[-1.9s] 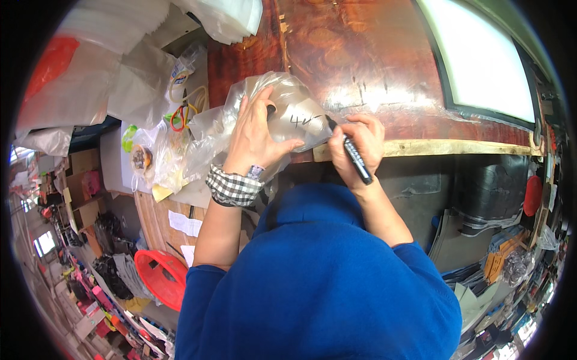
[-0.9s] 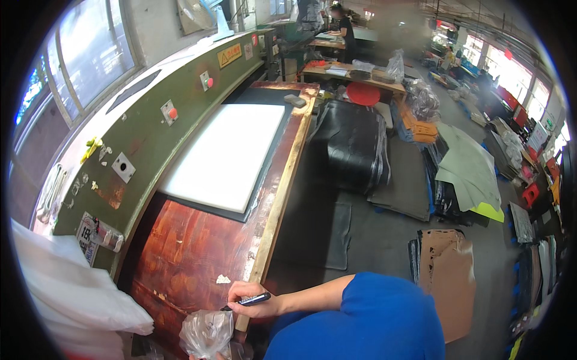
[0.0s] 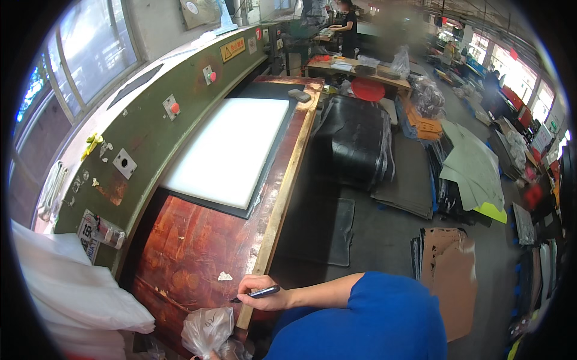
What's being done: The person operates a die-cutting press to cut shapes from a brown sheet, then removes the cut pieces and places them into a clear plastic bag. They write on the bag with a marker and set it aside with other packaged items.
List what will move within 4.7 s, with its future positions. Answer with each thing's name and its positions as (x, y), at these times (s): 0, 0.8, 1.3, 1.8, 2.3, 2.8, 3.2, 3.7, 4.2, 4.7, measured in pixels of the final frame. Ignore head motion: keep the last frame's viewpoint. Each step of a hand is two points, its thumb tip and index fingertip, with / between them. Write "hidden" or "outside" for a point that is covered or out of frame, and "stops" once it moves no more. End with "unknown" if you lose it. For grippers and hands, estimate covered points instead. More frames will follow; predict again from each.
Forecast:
clear plastic bag of brown cut pieces: (209, 332) outside outside outside outside stops
black marker: (259, 293) (233, 289) outside outside outside (414, 330) (413, 282) (426, 267) (435, 276) (423, 275)
black marker cap: hidden hidden outside hidden outside (403, 359) (396, 316) (411, 284) (417, 290) (409, 290)
left hand: (208, 351)/(197, 359) outside outside unknown
right hand: (240, 297)/(243, 296) (223, 300)/(225, 300) outside outside outside (411, 334)/(407, 339) (413, 293)/(410, 296) (422, 265)/(420, 275) (435, 272)/(431, 282) (421, 275)/(418, 283)

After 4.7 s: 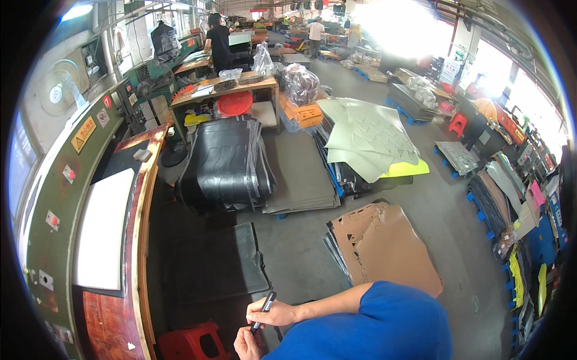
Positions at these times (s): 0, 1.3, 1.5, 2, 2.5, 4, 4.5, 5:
black marker: (264, 310) (206, 352) (210, 334) (176, 273) (177, 295) hidden hidden outside
black marker cap: (254, 328) hidden hidden hidden hidden hidden outside outside
stack of gray-brown cut pieces: (142, 155) (142, 155) (142, 155) (142, 155) (132, 158) outside outside outside
left hand: (245, 329)/(256, 330) (220, 359)/(218, 358) (215, 344)/(218, 344) (178, 277)/(183, 281) (182, 295)/(188, 299) unknown
right hand: (247, 316)/(253, 323) (196, 285)/(195, 281) (161, 231)/(160, 225) (152, 164)/(146, 153) (131, 155)/(131, 157) outside outside outside

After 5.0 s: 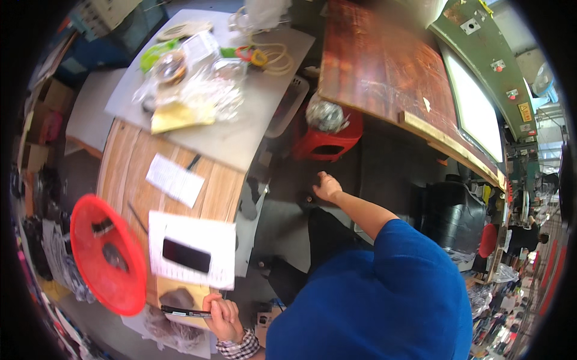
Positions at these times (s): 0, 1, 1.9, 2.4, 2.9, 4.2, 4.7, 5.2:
black marker: (187, 312) (222, 40) (309, 331) (319, 323) (283, 277) hidden (267, 296) (205, 293)
large empty clear plastic bag: hidden (234, 1) (270, 292) (283, 297) (273, 292) (279, 304) (260, 258) (229, 238)
red plastic stool: (329, 137) hidden (313, 180) (307, 216) hidden hidden hidden hidden
left hand: (211, 301)/(219, 296) (227, 30)/(221, 34) (310, 332)/(309, 335) (325, 320)/(331, 321) (292, 275)/(293, 277) (289, 299)/(292, 289) (264, 288)/(248, 292) (212, 291)/(198, 298)
right hand: (314, 187)/(319, 176) (342, 162)/(349, 149) (322, 212)/(326, 184) (313, 240)/(323, 232) (266, 270)/(251, 274) (273, 289)/(270, 292) (246, 248)/(234, 257) (200, 195)/(177, 193)

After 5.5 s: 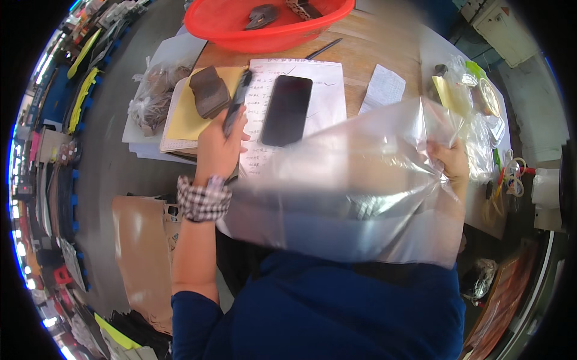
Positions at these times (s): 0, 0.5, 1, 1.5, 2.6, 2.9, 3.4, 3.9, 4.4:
black marker: (237, 102) (305, 115) (217, 79) (285, 159) (277, 137) (243, 147) (311, 186) (357, 149) (340, 151)
black marker cap: (229, 125) (242, 142) (255, 158) (269, 175) (261, 145) (225, 164) (272, 202) (284, 159) (266, 155)
large empty clear plastic bag: (352, 187) (350, 191) (346, 177) (356, 169) (300, 129) (289, 136) (283, 139) stops
black smartphone: (287, 111) (291, 102) (209, 81) stops
left hand: (249, 120)/(247, 115) (302, 132)/(266, 100) (223, 99)/(188, 83) (284, 182)/(283, 179) (255, 148)/(248, 122) (233, 164)/(223, 141) (283, 205)/(269, 198) (293, 173)/(279, 149) (281, 174)/(261, 139)
right hand: (423, 145)/(421, 110) (409, 151)/(406, 137) (408, 139)/(404, 131) (429, 89)/(411, 80) (311, 179)/(314, 144) (281, 196)/(292, 155) (306, 174)/(300, 187) (354, 143)/(345, 133) (322, 138)/(322, 136)

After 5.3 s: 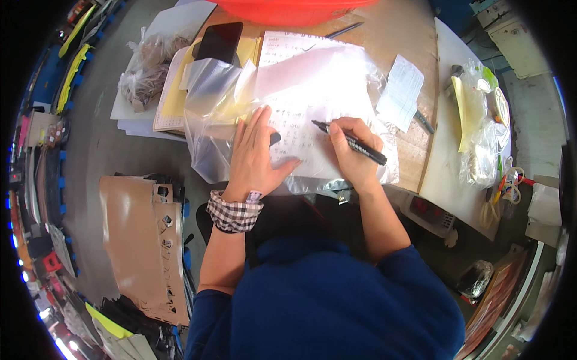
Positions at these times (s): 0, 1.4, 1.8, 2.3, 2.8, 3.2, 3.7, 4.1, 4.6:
black marker: (352, 142) (351, 152) (353, 146) (358, 150) (390, 138) (362, 140) (358, 144) (359, 141) (369, 140)
black marker cap: (274, 139) (261, 140) (262, 140) (261, 140) (263, 140) (256, 141) stops
left hand: (293, 162)/(274, 130) (274, 167)/(267, 110) (275, 166)/(270, 121) (274, 164)/(267, 139) (282, 166)/(269, 130) (275, 165)/(260, 132) stops
right hand: (332, 125)/(335, 125) (333, 132)/(336, 135) (336, 128)/(340, 129) (344, 129)/(345, 132) (371, 118)/(366, 125) (342, 124)/(345, 124) (338, 130)/(342, 129) (342, 125)/(347, 124) (350, 125)/(353, 124)

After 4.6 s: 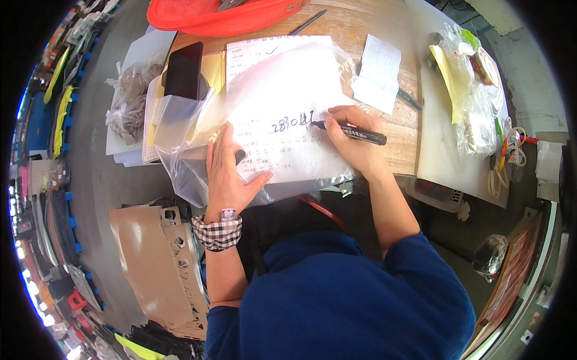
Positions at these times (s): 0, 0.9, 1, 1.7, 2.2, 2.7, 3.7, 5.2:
black marker: (351, 131) (376, 142) (372, 154) (329, 159) (319, 166) (322, 174) (326, 169) (352, 162)
left hand: (264, 173)/(240, 147) (265, 174)/(242, 146) (266, 172)/(242, 146) (275, 182)/(237, 126) (274, 180)/(238, 129) (273, 180)/(230, 121) (272, 180)/(232, 123) (273, 178)/(244, 143)
right hand: (328, 119)/(331, 118) (352, 124)/(346, 131) (351, 134)/(344, 141) (299, 147)/(306, 147) (294, 155)/(298, 152) (300, 157)/(304, 155) (307, 151)/(311, 151) (329, 144)/(331, 142)

